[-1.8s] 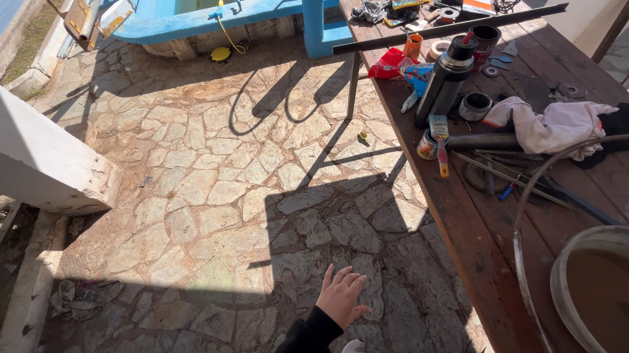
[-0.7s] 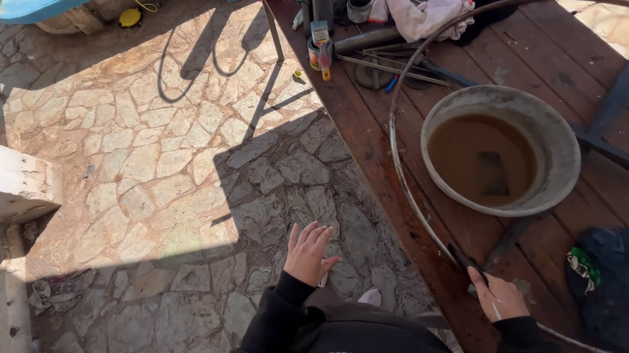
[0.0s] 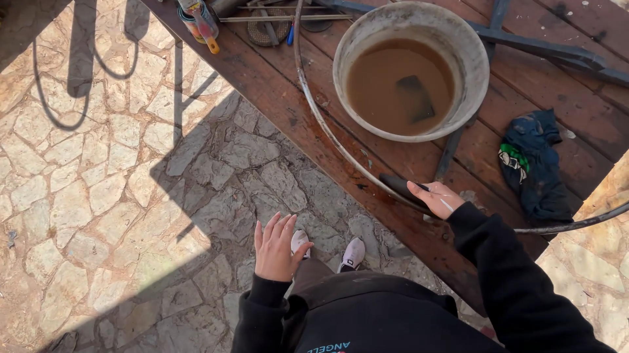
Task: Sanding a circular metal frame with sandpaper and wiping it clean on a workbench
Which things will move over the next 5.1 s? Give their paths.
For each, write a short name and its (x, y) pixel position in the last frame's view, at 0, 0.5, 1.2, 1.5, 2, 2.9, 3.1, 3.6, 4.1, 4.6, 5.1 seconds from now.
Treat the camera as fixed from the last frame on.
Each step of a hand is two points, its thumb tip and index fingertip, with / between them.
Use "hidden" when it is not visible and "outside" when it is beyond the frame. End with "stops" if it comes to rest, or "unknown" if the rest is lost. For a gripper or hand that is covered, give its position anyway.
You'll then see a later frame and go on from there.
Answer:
dark sandpaper sheet: (403, 188) (398, 182) (367, 145) (367, 134) (330, 133) (350, 142) (345, 134) (351, 142) (339, 128) (359, 151) (346, 125)
left hand: (312, 244)/(293, 216) (297, 240)/(278, 215) (255, 209)/(240, 186) (246, 201)/(232, 179) (242, 202)/(228, 181) (222, 223)/(209, 208) (230, 228)/(215, 212) (262, 247)/(243, 234) (293, 261)/(272, 249) (298, 260)/(278, 248) (295, 264)/(267, 252)
right hand: (414, 184)/(415, 192) (401, 177)/(406, 188) (368, 144)/(377, 158) (360, 123)/(377, 137) (337, 159)/(329, 140) (363, 159)/(345, 145) (361, 144)/(343, 134) (370, 165)/(353, 154) (362, 159)/(342, 146) (377, 174)/(362, 161) (355, 152)/(360, 137)

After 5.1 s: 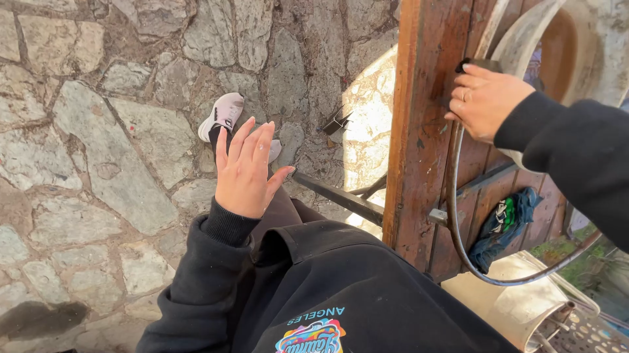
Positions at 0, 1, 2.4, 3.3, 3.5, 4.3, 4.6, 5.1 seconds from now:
dark sandpaper sheet: (478, 67) outside (482, 20) (481, 230) (465, 218) (359, 147) (345, 149) (387, 150)
dark blue rag with green print: (504, 226) (504, 226) (504, 226) (504, 226) (504, 226) (535, 244) (523, 254) (470, 256)
left hand: (292, 165)/(270, 125) (287, 65)/(265, 16) outside (416, 137)/(429, 95) (447, 196)/(452, 179) (336, 147)/(331, 144) (329, 142)/(320, 139) (376, 144)/(368, 139)
right hand: (451, 104)/(466, 92) (500, 10)/outside (492, 50)/(480, 26) (524, 248)/(475, 232) (495, 235)/(463, 210) (541, 248)/(560, 240) (482, 267)/(524, 258) (474, 277)/(480, 261)

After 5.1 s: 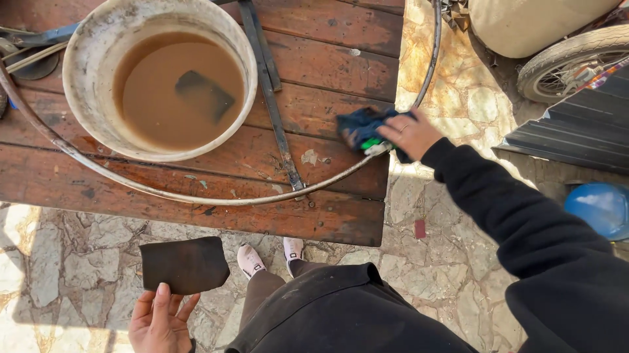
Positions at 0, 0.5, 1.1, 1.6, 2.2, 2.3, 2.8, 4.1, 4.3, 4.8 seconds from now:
dark sandpaper sheet: (184, 265) (176, 276) (142, 289) (39, 303) outside outside outside (135, 285) (177, 291) (190, 277)
dark blue rag with green print: (371, 133) (384, 135) (258, 214) (214, 211) (69, 163) (72, 170) (264, 213) (262, 216) (294, 222) (349, 213)
left hand: (162, 288)/(157, 295) (156, 301)/(149, 306) (123, 316)/(126, 312) (17, 326)/(26, 321) outside outside outside (107, 307)/(102, 307) (153, 313)/(153, 309) (168, 302)/(165, 300)
right hand: (398, 132)/(378, 126) (393, 153)/(375, 137) (285, 212)/(263, 188) (229, 206)/(210, 178) (92, 140)/(59, 111) (110, 159)/(78, 136) (281, 207)/(257, 183) (282, 209)/(254, 200) (334, 214)/(297, 210) (339, 241)/(337, 212)

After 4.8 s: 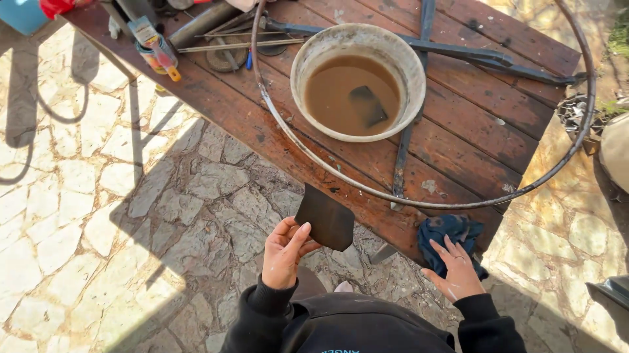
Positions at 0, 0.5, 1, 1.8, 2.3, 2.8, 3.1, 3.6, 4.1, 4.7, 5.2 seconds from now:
dark sandpaper sheet: (325, 218) (331, 160) (363, 61) (353, 49) (332, 98) (354, 89) (346, 116) (403, 120) (601, 307) outside outside
left hand: (304, 228)/(300, 226) (310, 165)/(311, 163) (275, 122)/(279, 115) (249, 119)/(256, 111) (255, 125)/(261, 115) (261, 133)/(267, 125) (274, 144)/(280, 136) (310, 173)/(316, 161) (444, 284)/(446, 267) outside outside
right hand: (427, 265)/(433, 240) (357, 172)/(344, 168) (371, 74)/(375, 74) (349, 53)/(353, 52) (341, 104)/(335, 102) (367, 104)/(360, 92) (364, 137)/(356, 117) (408, 142)/(418, 135) (596, 338)/(612, 332) outside outside

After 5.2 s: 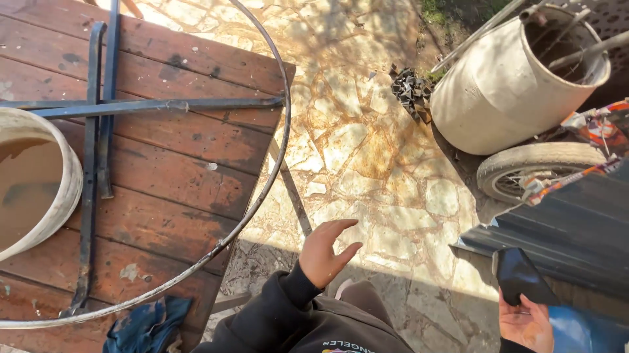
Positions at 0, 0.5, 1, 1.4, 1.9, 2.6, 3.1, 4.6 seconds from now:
dark sandpaper sheet: (521, 277) (352, 70) (282, 73) (286, 106) (284, 82) (286, 88) (288, 87) (258, 26)
left hand: (359, 243)/(356, 221) (302, 158)/(287, 145) (287, 173)/(273, 163) (290, 162)/(287, 157) (289, 161)/(286, 156) (288, 159)/(286, 155) (289, 157)/(288, 154) (286, 163)/(281, 156)
right hand: (522, 296)/(535, 286) (363, 82)/(356, 73) (282, 80)/(280, 68) (277, 121)/(285, 93) (273, 99)/(288, 77) (272, 97)/(286, 81) (264, 124)/(282, 89) (259, 45)/(262, 24)

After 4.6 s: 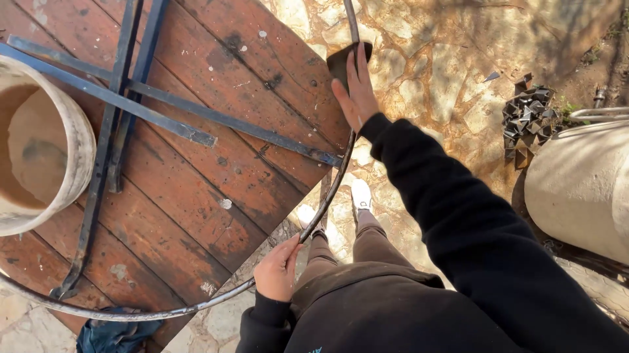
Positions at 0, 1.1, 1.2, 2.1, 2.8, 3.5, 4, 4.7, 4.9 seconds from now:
dark sandpaper sheet: (347, 64) (371, 104) (366, 135) (368, 149) (369, 142) (353, 167) (348, 168) (337, 190) (346, 160)
left hand: (299, 252)/(299, 239) (308, 247)/(305, 240) (309, 247)/(305, 240) (311, 246)/(307, 238) (311, 245)/(309, 238) (310, 247)/(309, 240) stops
right hand: (335, 93)/(354, 60) (358, 157)/(352, 124) (359, 179)/(351, 144) (366, 191)/(351, 145) (349, 206)/(344, 160) (324, 219)/(339, 162) (321, 195)/(349, 159) (312, 211)/(337, 172) (321, 192)/(345, 154)

